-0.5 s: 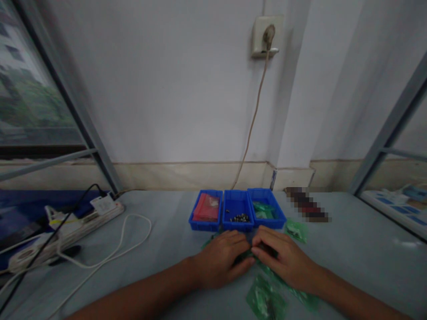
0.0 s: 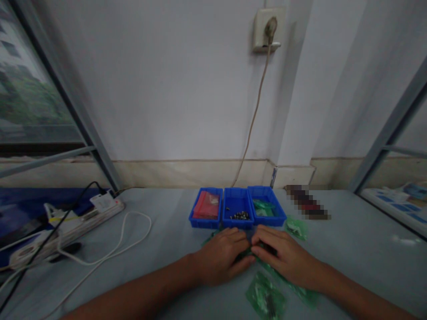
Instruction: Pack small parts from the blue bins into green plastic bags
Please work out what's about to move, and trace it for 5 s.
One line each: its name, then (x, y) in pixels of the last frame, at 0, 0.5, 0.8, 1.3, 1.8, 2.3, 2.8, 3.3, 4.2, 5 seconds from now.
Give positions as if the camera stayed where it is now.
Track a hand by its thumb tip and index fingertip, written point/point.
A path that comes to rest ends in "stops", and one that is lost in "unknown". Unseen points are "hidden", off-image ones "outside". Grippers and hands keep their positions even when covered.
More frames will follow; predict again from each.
small green plastic bag: (248, 250) (247, 250) (247, 250) (249, 249) (250, 242) (250, 239) (250, 237) (254, 236) (252, 239) (252, 240)
left hand: (254, 260)/(253, 257) (254, 260)/(252, 257) (254, 261)/(253, 258) (255, 262)/(253, 255) (252, 253)/(253, 253) (251, 249)/(245, 258) (249, 250)/(247, 251) (253, 252)/(251, 255) (255, 252)/(253, 261) (253, 246)/(253, 259)
right hand: (252, 249)/(256, 253) (252, 250)/(256, 254) (252, 249)/(256, 254) (255, 244)/(256, 250) (258, 238)/(257, 243) (257, 236)/(254, 240) (256, 235)/(253, 238) (261, 231)/(257, 233) (257, 236)/(252, 236) (258, 237)/(255, 239)

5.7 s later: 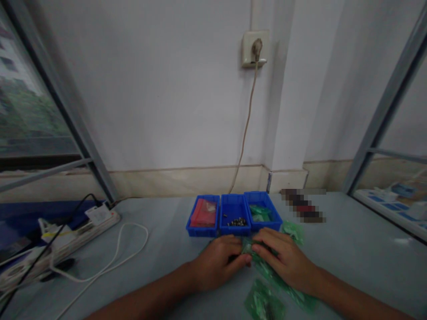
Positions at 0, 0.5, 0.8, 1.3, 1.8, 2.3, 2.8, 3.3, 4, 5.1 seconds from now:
small green plastic bag: (248, 245) (248, 244) (249, 244) (248, 249) (249, 246) (251, 234) (250, 237) stops
left hand: (253, 259)/(251, 269) (253, 257)/(252, 266) (248, 255)/(246, 267) (241, 257)/(245, 271) (244, 249)/(244, 267) (246, 239)/(246, 255) (246, 239)/(244, 260) (246, 241)/(244, 261) (248, 243)/(244, 263) (248, 245)/(244, 265)
right hand: (254, 245)/(254, 253) (255, 246)/(256, 254) (255, 244)/(253, 249) (252, 245)/(253, 255) (254, 241)/(250, 242) (259, 235)/(256, 226) (259, 237)/(254, 239) (261, 238)/(254, 239) (260, 239)/(254, 242) (259, 240)/(254, 244)

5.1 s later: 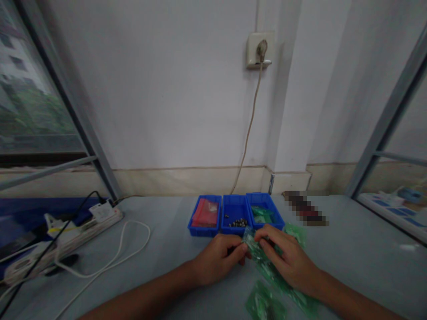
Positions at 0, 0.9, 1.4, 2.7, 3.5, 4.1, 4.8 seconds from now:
small green plastic bag: (252, 241) (253, 244) (253, 245) (251, 243) (253, 249) stops
left hand: (249, 246)/(245, 266) (246, 243)/(244, 256) (247, 243)/(244, 257) (246, 242)/(244, 253) (250, 248)/(244, 256) stops
right hand: (260, 242)/(256, 245) (266, 248)/(251, 241) (261, 245)/(251, 242) (264, 249)/(249, 242) (258, 250)/(247, 245) (258, 251)/(247, 247) (259, 253)/(244, 248)

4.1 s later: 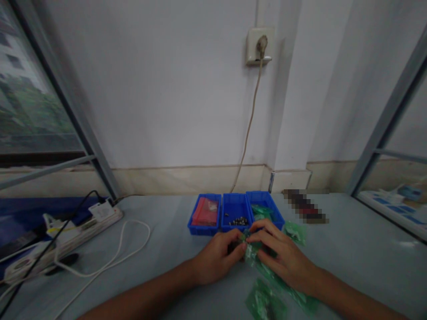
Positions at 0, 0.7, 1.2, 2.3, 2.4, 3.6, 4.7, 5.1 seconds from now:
small green plastic bag: (252, 248) (251, 249) (250, 247) (250, 245) (250, 245) (249, 255) (251, 261) (251, 260)
left hand: (248, 245)/(244, 254) (248, 246)/(244, 255) (250, 244)/(249, 250) (246, 241)/(246, 260) (250, 248)/(246, 262) (252, 256)/(249, 261) (253, 263)/(255, 261) (253, 261)/(254, 262)
right hand: (258, 249)/(246, 245) (259, 251)/(243, 246) (256, 247)/(246, 244) (255, 243)/(248, 242) (254, 246)/(248, 243) (253, 250)/(251, 252) (251, 257)/(251, 257) (252, 256)/(250, 257)

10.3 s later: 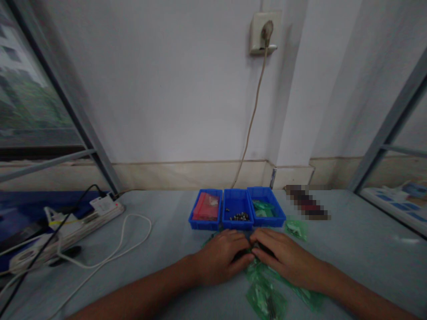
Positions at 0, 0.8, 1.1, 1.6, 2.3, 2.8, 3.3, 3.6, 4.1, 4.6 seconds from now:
small green plastic bag: (252, 257) (254, 264) (253, 262) (251, 251) (250, 242) stops
left hand: (253, 260)/(254, 257) (254, 260)/(253, 260) (254, 257)/(255, 259) (249, 246)/(248, 253) (249, 245)/(242, 249) (248, 244)/(242, 247) (248, 251)/(241, 250) stops
right hand: (253, 252)/(253, 252) (254, 253)/(252, 253) (254, 252)/(256, 255) (254, 247)/(254, 250) (254, 241)/(261, 250) (255, 241)/(260, 249) (257, 239)/(256, 241) (258, 242)/(258, 244) (260, 243)/(260, 246) (259, 239)/(263, 246)

